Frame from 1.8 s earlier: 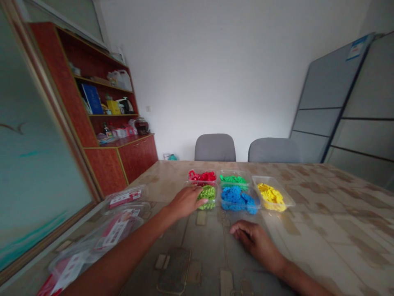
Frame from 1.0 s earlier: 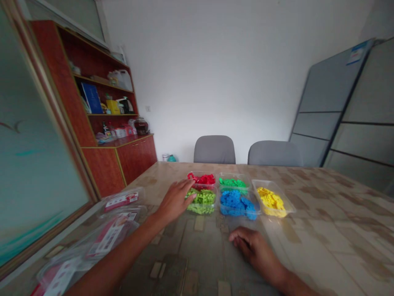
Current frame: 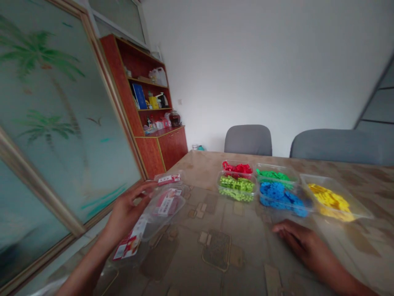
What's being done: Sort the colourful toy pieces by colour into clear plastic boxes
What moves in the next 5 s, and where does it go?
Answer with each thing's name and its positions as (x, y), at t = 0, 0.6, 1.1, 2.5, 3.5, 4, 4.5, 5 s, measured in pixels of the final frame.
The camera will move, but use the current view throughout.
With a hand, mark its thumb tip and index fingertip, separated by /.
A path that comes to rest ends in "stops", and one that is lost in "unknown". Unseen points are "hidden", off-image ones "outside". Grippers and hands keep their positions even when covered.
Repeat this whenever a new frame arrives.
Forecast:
clear box of yellow pieces: (331, 201) (331, 201) (331, 201) (331, 201) (329, 198) (360, 215) (297, 281) (303, 290)
plain clear plastic lid: (159, 215) (158, 216) (164, 209) (275, 231) (279, 236) (245, 195) (281, 266) (303, 271)
left hand: (154, 193)/(158, 186) (147, 206)/(150, 198) (151, 196)/(154, 188) (238, 209)/(230, 195) (248, 219)/(246, 228) (217, 183)/(215, 178) (246, 220)/(246, 213) (256, 229)/(252, 219)
right hand: (280, 233)/(274, 236) (280, 234)/(275, 236) (281, 233)/(275, 238) (303, 217)/(293, 202) (356, 208)/(346, 206) outside/(378, 202) (306, 242)/(297, 250) (311, 223)/(324, 244)

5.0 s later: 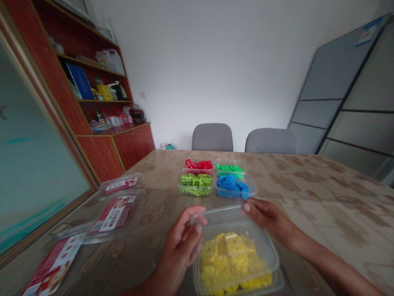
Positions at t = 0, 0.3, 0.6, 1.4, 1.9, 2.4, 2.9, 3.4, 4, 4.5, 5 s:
clear box of yellow pieces: (234, 265) (235, 266) (235, 265) (236, 267) (243, 268) (239, 268) (238, 271) (233, 265) (244, 254) (308, 210) (358, 197)
plain clear plastic lid: (235, 248) (237, 255) (236, 254) (238, 259) (243, 260) (240, 260) (239, 267) (236, 260) (250, 248) (315, 202) (362, 189)
left hand: (202, 222)/(202, 213) (201, 241)/(206, 227) (200, 236)/(203, 229) (204, 240)/(207, 229) outside/(236, 238) outside/(233, 238) outside/(231, 233) (217, 275)/(221, 231) (223, 281)/(226, 225) (303, 228)/(293, 203) (321, 257)/(310, 224)
right hand: (245, 206)/(254, 221) (243, 217)/(247, 229) (244, 217)/(249, 232) (247, 219)/(247, 230) (246, 219)/(245, 231) (241, 243)/(233, 219) (240, 247)/(231, 221) (242, 282)/(229, 231) (257, 264)/(232, 230) (317, 222)/(300, 204) (375, 203)/(357, 194)

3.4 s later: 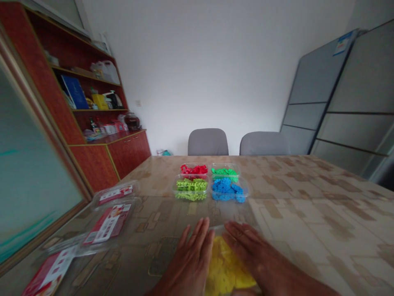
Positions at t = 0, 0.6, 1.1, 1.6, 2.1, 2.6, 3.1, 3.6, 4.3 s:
clear box of yellow pieces: (225, 265) (236, 253) (295, 208) (344, 194) (353, 193) (321, 188) hidden hidden hidden
plain clear plastic lid: (224, 257) (239, 246) (299, 200) (346, 186) (354, 186) (321, 180) hidden hidden hidden
left hand: (213, 279)/(216, 234) (219, 285)/(221, 228) (294, 226)/(284, 203) (311, 253)/(300, 222) (248, 282)/(257, 249) (119, 221)/(125, 207) (101, 217)/(112, 203) (107, 214)/(110, 205) (104, 204)/(104, 201)
right hand: (236, 283)/(222, 233) (252, 265)/(227, 233) (307, 220)/(290, 203) (359, 198)/(344, 191) (326, 192)/(315, 177) (212, 241)/(199, 246) (183, 248)/(172, 253) stops

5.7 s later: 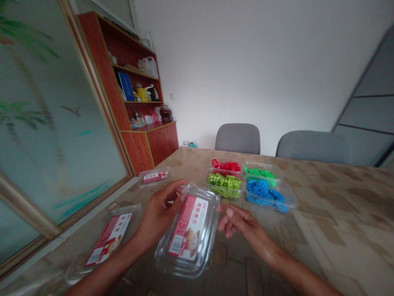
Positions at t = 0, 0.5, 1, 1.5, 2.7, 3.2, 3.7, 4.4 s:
clear lid with red and white label: (110, 239) (110, 239) (109, 240) (121, 241) (219, 210) (221, 212) (264, 181) (205, 252)
clear lid with red and white label: (188, 228) (200, 220) (200, 219) (167, 199) hidden (180, 194) (170, 202) (170, 202)
left hand: (186, 195)/(188, 184) (181, 187)/(184, 178) (122, 212)/(127, 205) (124, 210)/(124, 214) (192, 186)/(196, 177) (203, 214)/(202, 208) (202, 175)/(203, 175) (207, 170)/(207, 169)
right hand: (228, 211)/(216, 213) (218, 218)/(212, 210) (215, 210)/(211, 207) (191, 207)/(191, 202) (243, 209)/(234, 212) (244, 207)/(235, 206) (280, 178)/(278, 188) (220, 218)/(222, 228)

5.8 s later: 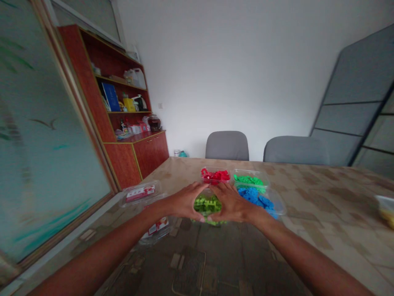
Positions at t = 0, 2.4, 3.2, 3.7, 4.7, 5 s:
clear box of lime green pieces: (209, 206) outside outside stops
clear lid with red and white label: hidden hidden (253, 287) (246, 264) outside (245, 289)
left hand: (203, 222)/(209, 185) (159, 205)/(174, 186) outside (211, 286)/(212, 278) outside/(238, 260) (219, 249)/(232, 238)
right hand: (211, 220)/(207, 185) outside/(253, 253) (273, 252)/(262, 246) (283, 244)/(278, 246) (280, 264)/(264, 246) (282, 280)/(258, 245)

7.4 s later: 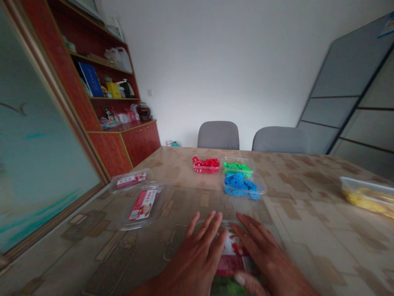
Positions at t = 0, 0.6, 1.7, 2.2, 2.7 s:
clear box of lime green pieces: (229, 270) (232, 282) (226, 266) (224, 263) (211, 258)
left hand: (227, 288)/(231, 233) outside/(222, 233) (194, 246)/(191, 222) (196, 229)/(194, 230) (202, 233)/(202, 237)
right hand: (239, 275)/(233, 229) outside/(226, 236) (252, 239)/(242, 222) (251, 239)/(246, 218) (214, 273)/(210, 224)

